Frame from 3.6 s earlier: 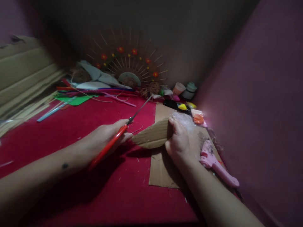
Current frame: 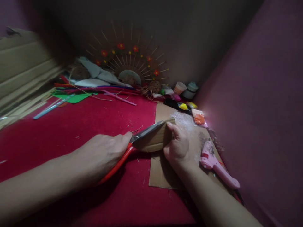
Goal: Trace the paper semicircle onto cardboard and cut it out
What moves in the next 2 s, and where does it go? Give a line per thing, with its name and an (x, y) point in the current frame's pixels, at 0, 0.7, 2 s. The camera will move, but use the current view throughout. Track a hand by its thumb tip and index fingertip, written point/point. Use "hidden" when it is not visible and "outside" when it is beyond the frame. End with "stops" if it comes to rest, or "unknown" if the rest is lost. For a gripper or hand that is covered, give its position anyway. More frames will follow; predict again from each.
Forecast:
red-handled scissors: (132, 142) (127, 131) (130, 126)
left hand: (123, 154)/(125, 149) (129, 133)/(129, 135) (140, 142)/(135, 129)

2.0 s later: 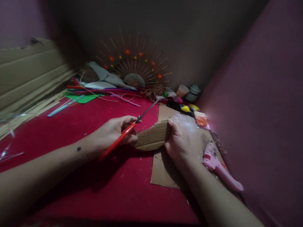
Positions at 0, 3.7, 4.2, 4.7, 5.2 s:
red-handled scissors: (134, 125) hidden (135, 136) (131, 124) (133, 123)
right hand: (169, 120)/(170, 125) (158, 124)/(158, 121) (158, 124)/(158, 121) (164, 119)/(165, 121) (166, 119)/(166, 122)

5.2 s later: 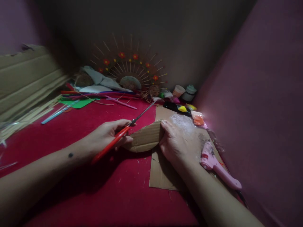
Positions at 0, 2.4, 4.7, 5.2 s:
red-handled scissors: (128, 127) hidden hidden (128, 137)
cardboard semicircle: (145, 137) (148, 136) (158, 130) (158, 131)
right hand: (161, 121)/(162, 124) (156, 124)/(157, 120) (162, 123)/(166, 116) (162, 123)/(165, 117)

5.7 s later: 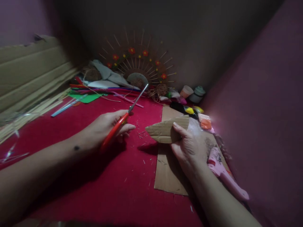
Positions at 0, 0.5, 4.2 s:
red-handled scissors: (135, 128) (134, 119) (135, 134)
cardboard semicircle: (168, 131) (162, 134) (159, 136)
right hand: (173, 123)/(178, 119) (168, 126)/(170, 120) (181, 119)/(173, 128)

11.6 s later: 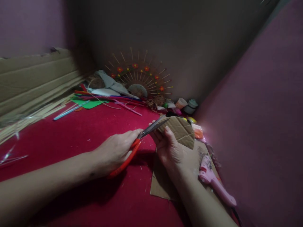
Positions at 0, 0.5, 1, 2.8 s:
red-handled scissors: (138, 139) (138, 139) hidden (135, 132)
left hand: (137, 145)/(143, 132) (135, 145)/(141, 138) unknown

